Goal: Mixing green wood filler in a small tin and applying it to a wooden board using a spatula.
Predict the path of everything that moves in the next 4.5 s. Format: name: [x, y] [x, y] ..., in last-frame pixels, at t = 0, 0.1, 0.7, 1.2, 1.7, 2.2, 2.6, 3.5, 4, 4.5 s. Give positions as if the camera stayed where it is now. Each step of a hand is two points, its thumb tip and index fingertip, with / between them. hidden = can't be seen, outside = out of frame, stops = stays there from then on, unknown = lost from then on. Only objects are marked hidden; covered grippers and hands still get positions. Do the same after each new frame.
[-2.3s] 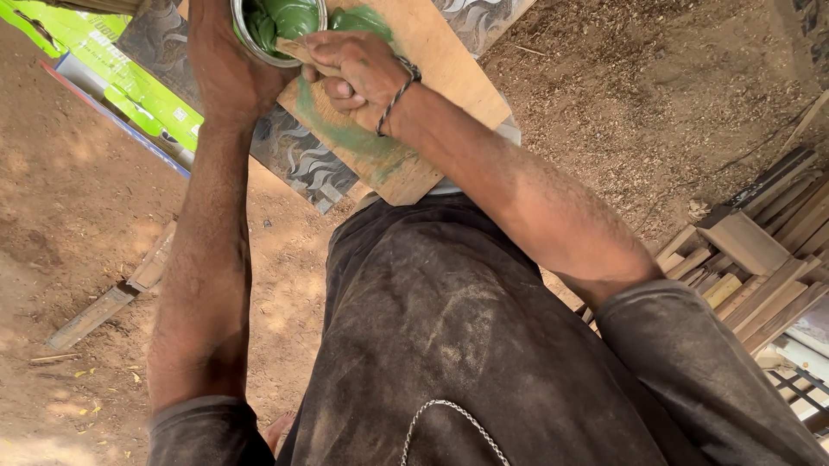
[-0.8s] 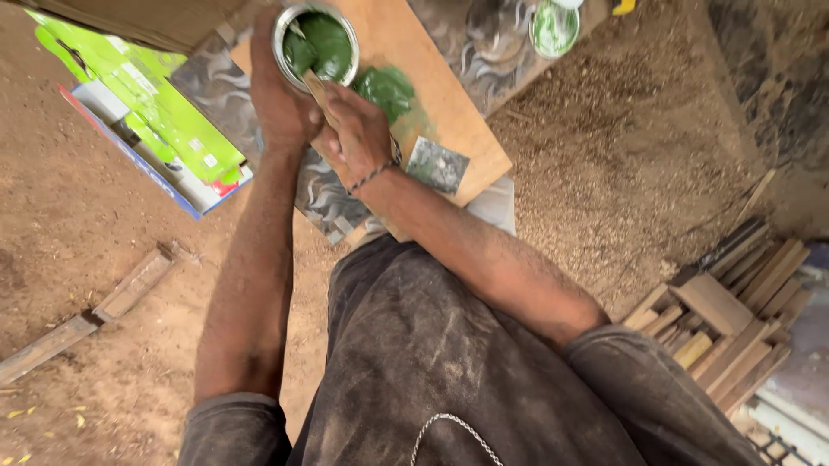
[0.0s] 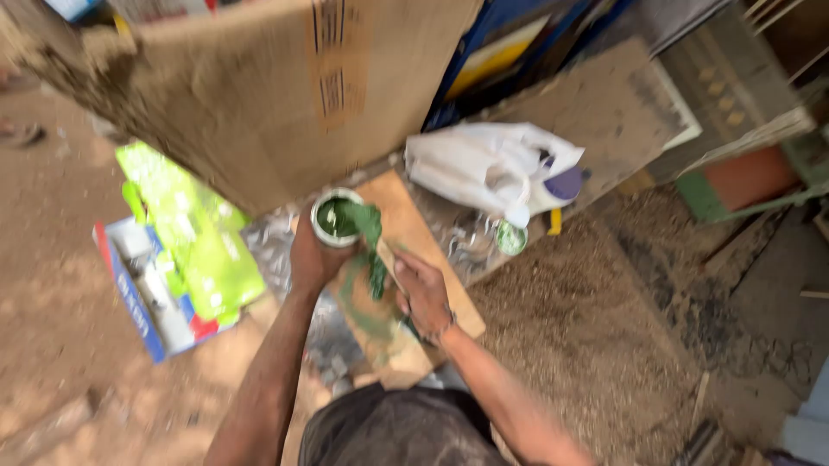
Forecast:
small tin of green filler: [338, 219] [340, 221] [319, 229] stops
flat wooden stick: [387, 259] [401, 262] [424, 290] [422, 289] [421, 275] [410, 280] [401, 286] [398, 277] [398, 289] [393, 299]
square metal scraper blade: [410, 327] [410, 327] [410, 327] [410, 327] [410, 327] [410, 327] [410, 327] [410, 327] [410, 327] [430, 309]
left hand: [360, 242]/[322, 199] [358, 244]/[327, 198] [310, 272]/[273, 237] [291, 288]/[263, 267] [297, 317]/[270, 299] [308, 331]/[283, 321] [341, 373]/[331, 389] [358, 382]/[348, 390] [365, 377]/[355, 390] [400, 297]/[406, 302]
right hand: [398, 266]/[389, 252] [414, 270]/[405, 255] [440, 300]/[432, 288] [436, 302]/[429, 277] [426, 289]/[426, 269] [412, 289]/[412, 273] [402, 287]/[395, 276] [405, 284]/[402, 267] [411, 295]/[403, 284] [427, 306]/[424, 298]

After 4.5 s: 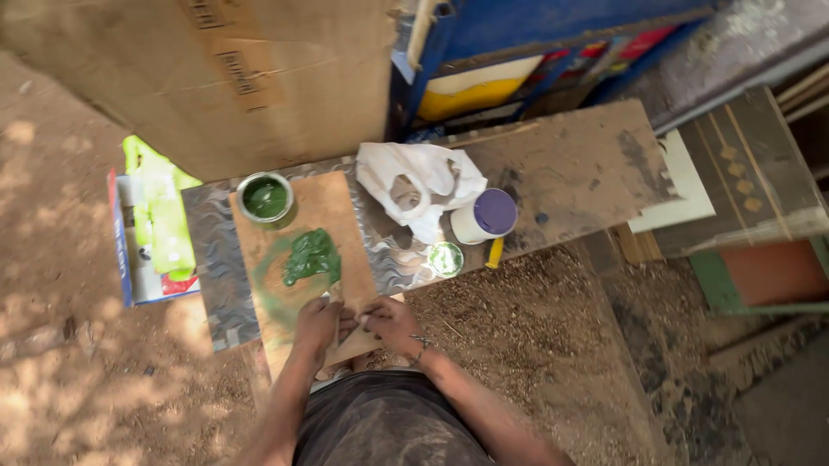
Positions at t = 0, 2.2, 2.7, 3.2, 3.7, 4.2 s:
flat wooden stick: [334, 300] hidden hidden hidden [269, 302] [270, 303]
square metal scraper blade: [359, 320] hidden hidden [336, 312] [311, 294] [233, 296]

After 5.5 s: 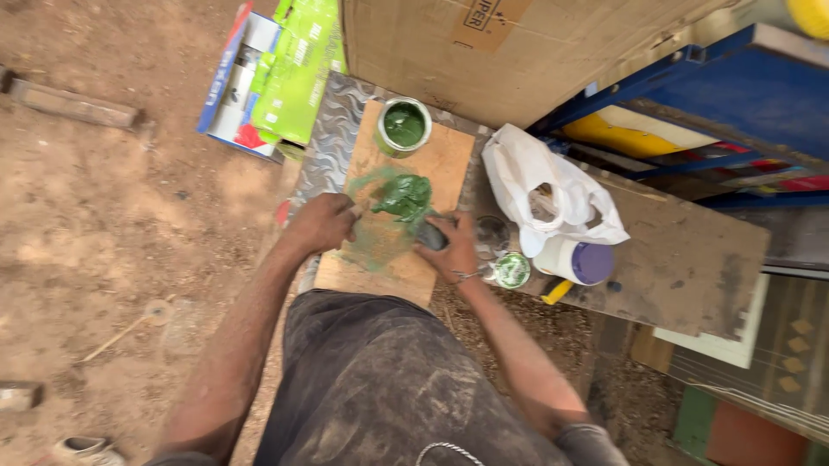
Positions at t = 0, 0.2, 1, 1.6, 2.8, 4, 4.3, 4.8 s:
flat wooden stick: [363, 214] [364, 213] [370, 210] [375, 196] [360, 198] [370, 218] [359, 207] [367, 212]
square metal scraper blade: [430, 236] [409, 234] [408, 208] [417, 245] [421, 219] [405, 215] [417, 221] [412, 221]
left hand: [358, 212]/[352, 223] [348, 223]/[350, 217] [364, 219]/[361, 213] [361, 209]/[355, 211] [346, 217]/[339, 210] [352, 227]/[353, 218] [336, 218]/[338, 209] [334, 220]/[340, 214]
right hand: [417, 250]/[428, 219] [392, 249]/[410, 218] [413, 241]/[399, 201] [406, 258]/[419, 232] [412, 240]/[422, 209] [419, 244]/[405, 214] [411, 247]/[416, 219] [421, 249]/[409, 220]

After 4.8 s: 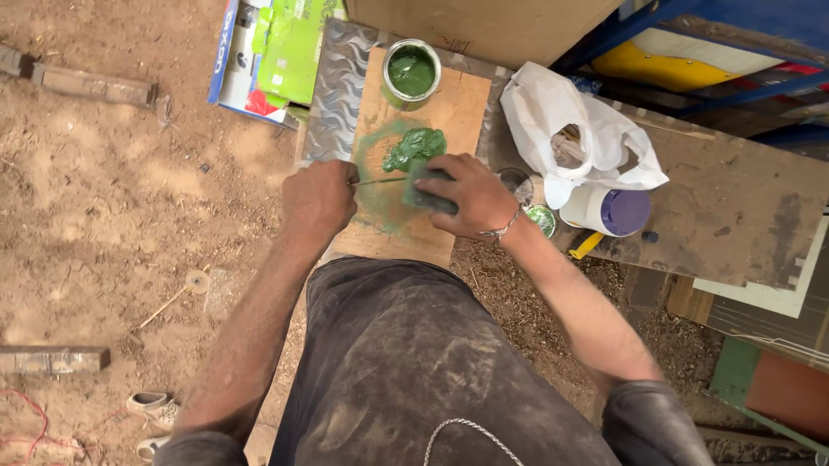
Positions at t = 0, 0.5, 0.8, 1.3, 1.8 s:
flat wooden stick: [380, 181] [381, 187] [373, 183] [361, 175] [411, 169]
square metal scraper blade: [426, 188] [415, 187] [445, 208] [446, 214] [499, 208]
left hand: [346, 191]/[352, 184] [348, 196]/[356, 190] [339, 223]/[339, 221] [342, 184]/[342, 181] [393, 196]/[389, 194]
right hand: [437, 216]/[422, 186] [429, 219]/[414, 188] [434, 252]/[430, 225] [445, 230]/[456, 211] [508, 218]/[502, 208]

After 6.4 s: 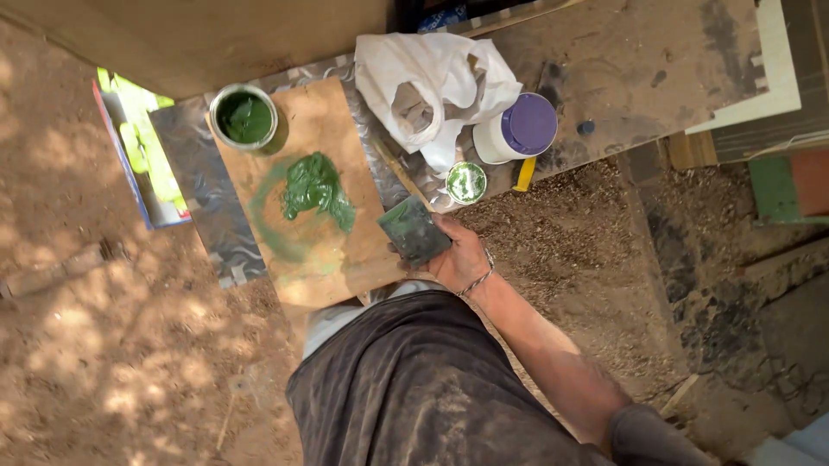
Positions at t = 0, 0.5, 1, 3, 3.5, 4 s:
square metal scraper blade: [413, 230] [392, 229] [354, 182] hidden hidden hidden
right hand: [436, 215]/[407, 215] [398, 226]/[393, 217] [356, 179]/[346, 166] [388, 198]/[372, 174] [382, 194]/[367, 165] [383, 229]/[367, 199]

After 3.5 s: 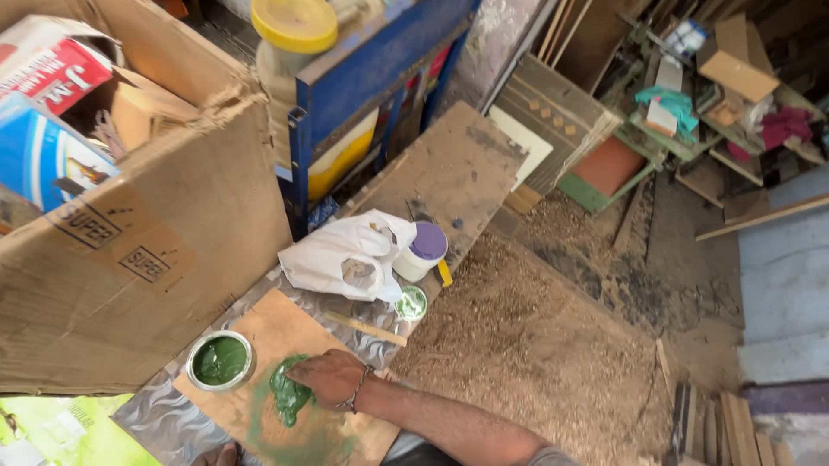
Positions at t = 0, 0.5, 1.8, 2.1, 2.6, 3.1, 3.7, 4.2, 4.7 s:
small tin of green filler: [220, 361] [220, 361] [384, 313] [400, 316] [400, 316] [400, 316] [401, 333] [401, 339] [428, 339]
square metal scraper blade: hidden hidden outside outside outside [379, 455] [391, 446] [402, 437] [399, 434]
round metal tin lid: [411, 303] [411, 303] [411, 303] [411, 303] [435, 317] [458, 330] [403, 328] [404, 334] [439, 335]
white plastic bag: [347, 258] [347, 258] [345, 286] [360, 298] stops
right hand: [317, 385]/[291, 372] [335, 411]/[307, 398] outside outside outside [399, 461]/[375, 456] [402, 457]/[397, 451] [406, 438]/[389, 436] [409, 434]/[390, 436]

